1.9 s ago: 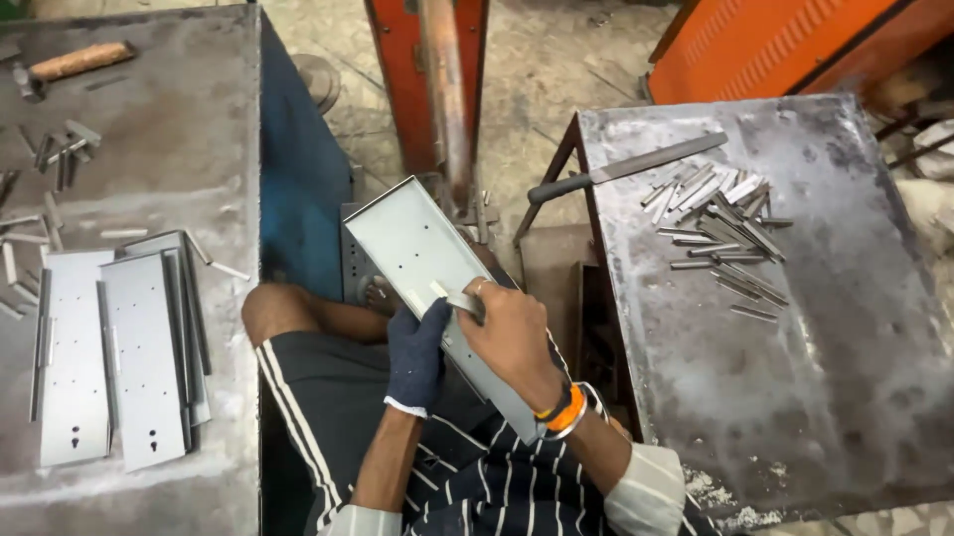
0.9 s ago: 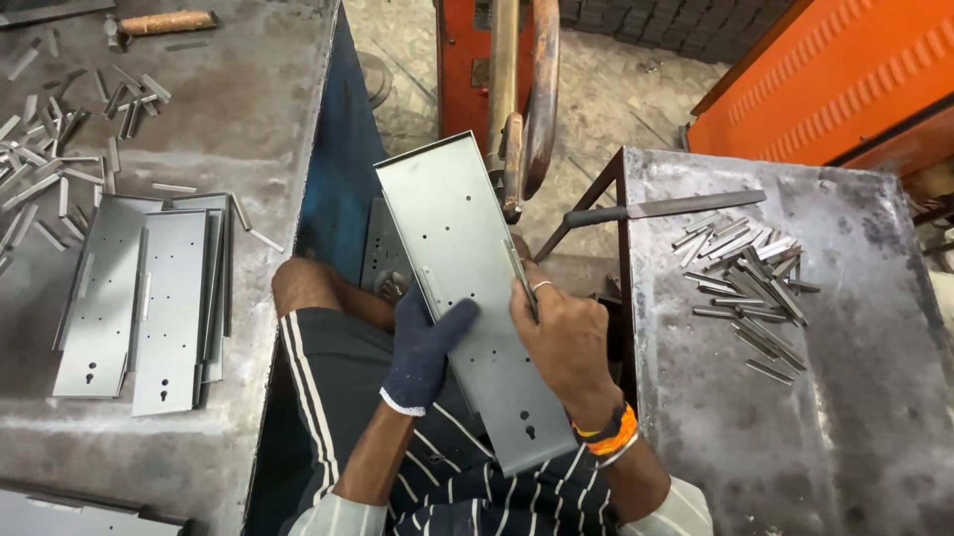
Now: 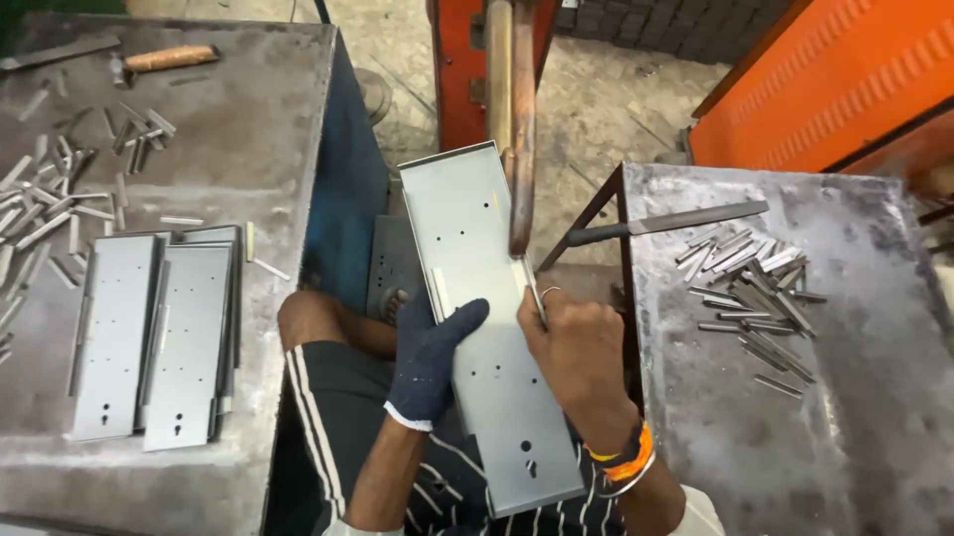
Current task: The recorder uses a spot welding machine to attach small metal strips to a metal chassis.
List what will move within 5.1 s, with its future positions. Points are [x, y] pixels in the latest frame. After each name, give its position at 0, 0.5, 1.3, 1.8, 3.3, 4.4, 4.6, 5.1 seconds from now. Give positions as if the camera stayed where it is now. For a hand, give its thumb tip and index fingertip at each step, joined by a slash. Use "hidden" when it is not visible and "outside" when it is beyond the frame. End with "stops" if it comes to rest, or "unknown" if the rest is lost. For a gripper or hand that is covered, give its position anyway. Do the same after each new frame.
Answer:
grey metal chassis plate: [489, 328] [480, 258] [459, 295] [176, 510] outside stops
grey metal chassis plate: [188, 344] [188, 344] [188, 344] [188, 344] [146, 310] [512, 346] [511, 350] [479, 358]
flat metal spacer bar: [534, 295] [534, 276] [412, 374] [348, 426] [500, 329] [670, 288] [541, 328] [488, 344]
small metal strip: [520, 280] [506, 212] [505, 252] hidden hidden hidden hidden hidden
small metal strip: hidden hidden hidden hidden hidden [644, 294] [530, 352] [518, 335]
left hand: [480, 308]/[480, 286] [468, 236]/[468, 215] [454, 278]/[457, 253] [218, 463]/[214, 461] [137, 330]/[138, 337] [493, 335]/[492, 325] [498, 345]/[500, 334] [475, 353]/[476, 337]
right hand: [526, 294]/[548, 322] [530, 294]/[536, 249] [517, 314]/[531, 296] [359, 432]/[378, 428] [514, 342]/[507, 338] [653, 278]/[656, 277] [524, 331]/[542, 328] [493, 349]/[499, 342]

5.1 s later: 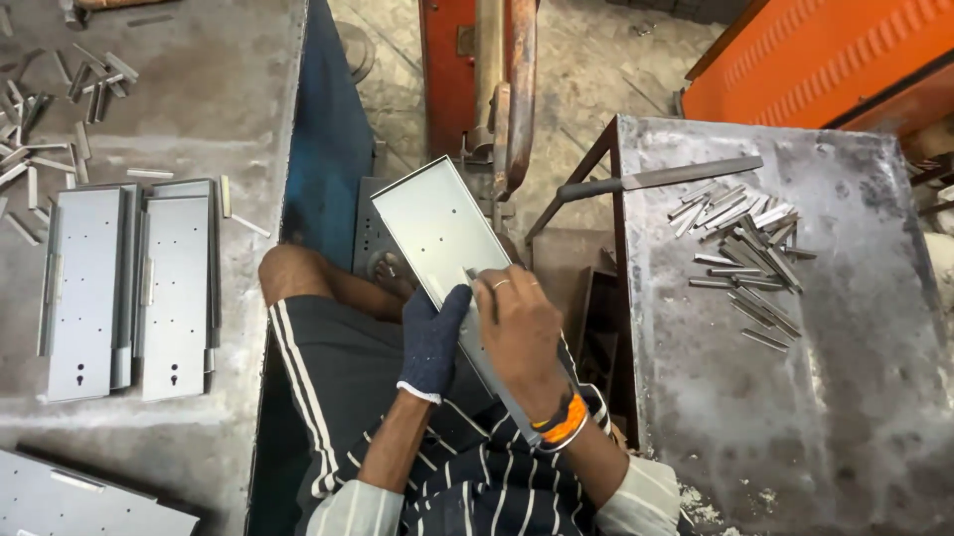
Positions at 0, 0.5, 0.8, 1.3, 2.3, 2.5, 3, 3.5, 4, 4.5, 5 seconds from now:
grey metal chassis plate: [465, 298] [461, 290] [466, 277] [489, 255] [467, 181] [469, 196] [485, 226] [236, 395] [85, 508] stops
grey metal chassis plate: [176, 296] [176, 296] [176, 296] [176, 296] [176, 296] [176, 296] [176, 296] [176, 296] [176, 296] [176, 296] [196, 282]
flat metal spacer bar: [474, 280] [510, 270] [520, 256] [536, 212] [529, 203] [528, 214] [421, 309] [318, 400] [306, 397] [320, 371] [331, 354]
small metal strip: [505, 273] [492, 250] [505, 232] [524, 200] [502, 131] [502, 143] [525, 187] hidden hidden hidden hidden
left hand: [461, 293]/[462, 279] [447, 283]/[453, 269] [474, 285]/[463, 260] [484, 238]/[477, 213] [458, 148]/[459, 135] [458, 159]/[460, 142] [468, 224]/[463, 195] [209, 401]/[198, 397] [141, 397]/[115, 390] [235, 301]/[226, 302] [194, 281]/[168, 288]
right hand: [479, 285]/[485, 279] [500, 271]/[519, 245] [512, 258]/[523, 236] [529, 219]/[539, 202] [528, 230]/[536, 184] [526, 243]/[535, 206] [535, 268]/[560, 288] [331, 410]/[356, 410] [321, 405]/[353, 402] [331, 380]/[364, 382] [342, 360]/[366, 368]

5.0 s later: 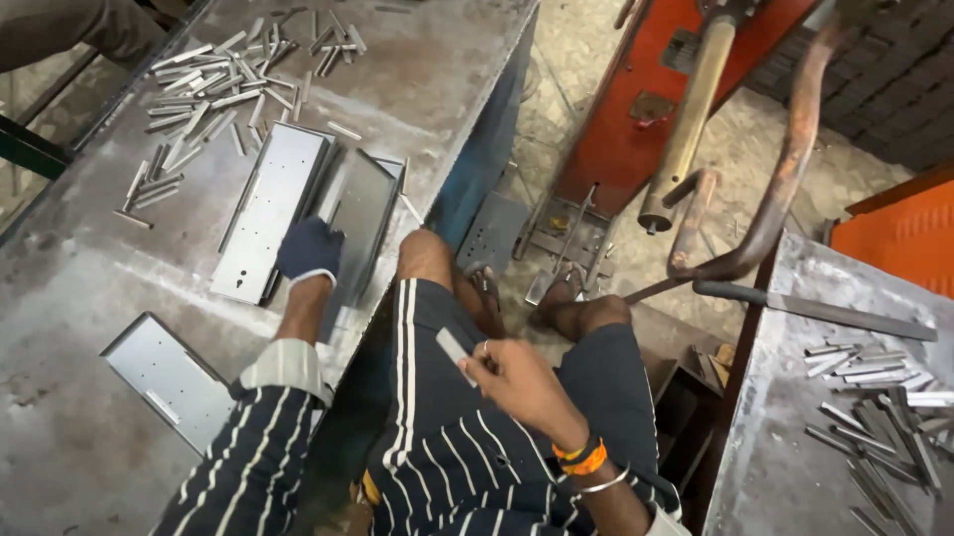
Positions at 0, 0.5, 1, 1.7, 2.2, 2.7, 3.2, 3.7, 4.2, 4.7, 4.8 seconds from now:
grey metal chassis plate: [352, 238] [491, 252] [650, 366] [651, 358] [620, 367] [610, 361] [636, 345] [677, 342] [671, 350] [677, 264] [679, 263]
flat metal spacer bar: [455, 354] [617, 318] [851, 406] [780, 363] [653, 340] [611, 345] [677, 337] [711, 321] [706, 322] [712, 292] [717, 290]
small metal strip: hidden hidden hidden [721, 373] [621, 346] [602, 339] [668, 311] [703, 300] [696, 306] [713, 225] [717, 226]
left hand: [344, 235]/[321, 233] [456, 238]/[461, 218] [606, 322]/[607, 314] [617, 341]/[610, 330] [595, 352]/[596, 341] [594, 344]/[592, 332] [619, 350]/[615, 327] [654, 321]/[652, 291] [651, 319]/[649, 290] [667, 231]/[666, 210] [666, 227]/[668, 205]
right hand: [464, 364]/[480, 380] [616, 336]/[615, 324] [840, 400]/[868, 403] [754, 351]/[762, 360] [629, 330]/[653, 321] [614, 361]/[616, 341] [669, 340]/[686, 314] [702, 323]/[715, 340] [695, 323]/[707, 300] [704, 312]/[727, 266] [708, 311]/[734, 265]

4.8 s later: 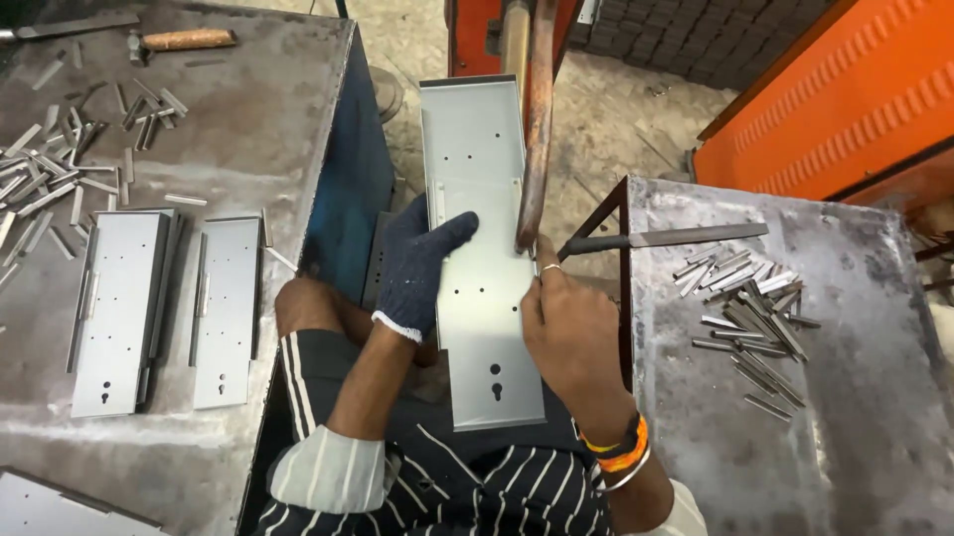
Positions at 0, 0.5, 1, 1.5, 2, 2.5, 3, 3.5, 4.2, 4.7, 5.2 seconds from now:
grey metal chassis plate: [483, 253] [478, 289] [349, 365] outside stops
grey metal chassis plate: [228, 311] [228, 311] [228, 311] [228, 311] [228, 311] [233, 310] [210, 305] [338, 319] [554, 371] [545, 351] [487, 351]
flat metal spacer bar: [537, 265] [463, 322] [394, 374] [331, 423] [373, 382] [406, 375] [391, 378] [435, 355] [720, 340] [663, 319] [528, 338]
small metal strip: [517, 205] [522, 242] hidden hidden hidden hidden hidden hidden hidden hidden hidden
small metal strip: hidden hidden hidden hidden hidden hidden hidden hidden hidden [636, 332] [497, 347]
left hand: [471, 220]/[473, 198] [470, 258]/[470, 232] [358, 343]/[350, 326] outside [271, 325]/[194, 306] [271, 307]/[205, 305] [209, 319]/[225, 319] [329, 318]/[322, 288] [529, 340]/[534, 327] [532, 340]/[528, 318] [479, 341]/[480, 321]
right hand: [534, 287]/[545, 237] [535, 323]/[548, 278] [420, 361]/[448, 367] [342, 432]/[370, 435] [390, 394]/[396, 397] [422, 383]/[427, 388] [408, 388]/[409, 391] [445, 365]/[440, 358] [717, 346]/[724, 333] [642, 316]/[642, 313] [514, 339]/[526, 322]

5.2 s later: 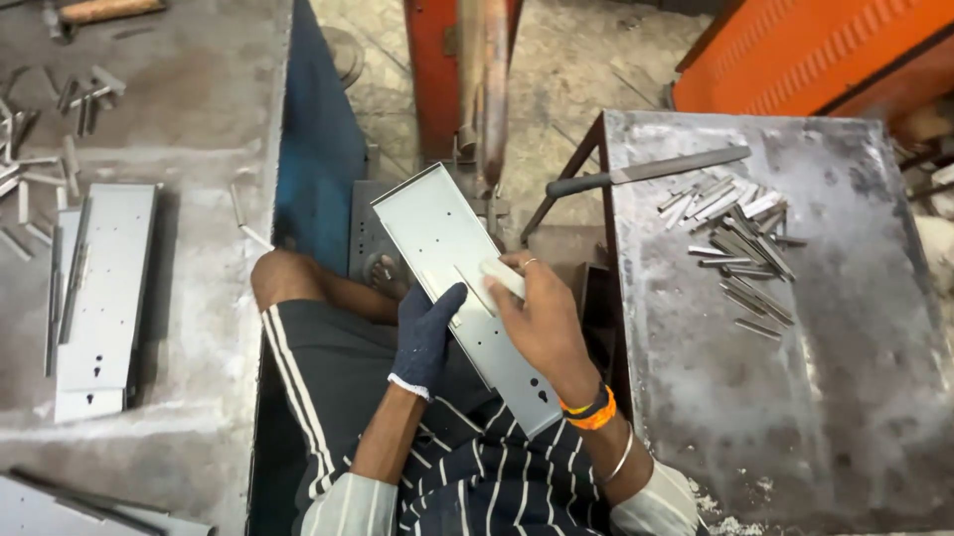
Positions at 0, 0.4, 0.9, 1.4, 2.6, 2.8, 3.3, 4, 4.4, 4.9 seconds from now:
grey metal chassis plate: [467, 298] [424, 297] [409, 292] [442, 260] [451, 175] [457, 187] [377, 264] outside outside outside
flat metal spacer bar: [505, 277] [449, 285] [489, 255] [510, 228] [518, 215] [523, 218] [415, 299] [287, 394] [322, 329] [371, 302]
small metal strip: [474, 290] [433, 282] [471, 238] [492, 210] [491, 144] [499, 151] [432, 215] hidden hidden hidden
small metal strip: [256, 238] [256, 238] [256, 238] [256, 238] [256, 238] [256, 238] [256, 238] [256, 238] [250, 242] [229, 250]
left hand: [458, 289]/[458, 270] [441, 289]/[438, 275] [438, 285]/[433, 259] [450, 244]/[443, 213] [448, 167]/[441, 139] [449, 185]/[445, 159] [383, 258]/[373, 226] [62, 534]/outside [260, 271]/[231, 245] [222, 275]/[217, 246]
right hand: [490, 279]/[501, 262] [454, 300]/[450, 281] [483, 265]/[490, 229] [499, 237]/[500, 200] [512, 230]/[519, 185] [518, 240]/[525, 214] [432, 248]/[468, 267] [307, 396]/[331, 411] [331, 338]/[319, 338] [373, 310]/[370, 314]

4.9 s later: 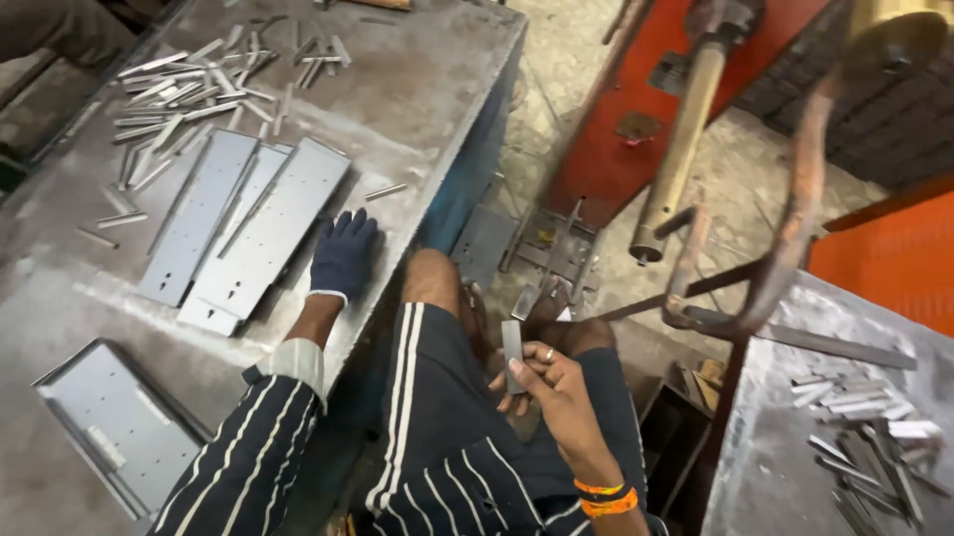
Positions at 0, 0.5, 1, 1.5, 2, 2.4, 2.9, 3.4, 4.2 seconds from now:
grey metal chassis plate: [271, 228] [280, 218] [407, 243] [590, 371] [601, 383] [601, 379] [605, 381] [596, 383] [598, 388]
flat metal spacer bar: [513, 353] [484, 353] [529, 343] hidden hidden hidden hidden hidden hidden
small metal strip: [377, 228] [356, 225] stops
bunch of small metal strips: [897, 462] [897, 462] [897, 462] [897, 462] [901, 449] [828, 435] [818, 443] stops
left hand: [364, 248]/[372, 222] [306, 238]/[236, 189] [398, 240]/[403, 227] [578, 328]/[584, 332] [601, 335]/[600, 336] [600, 336]/[602, 338] [605, 341]/[606, 341] [598, 343]/[595, 345] [596, 349]/[599, 345]
right hand: [514, 363]/[505, 361] [488, 363]/[476, 359] [532, 358]/[520, 356] [784, 427]/[763, 440] [881, 439]/[914, 430] [828, 430]/[865, 429] [806, 440]/[822, 433] [826, 428]/[836, 438] [805, 419]/[812, 426]

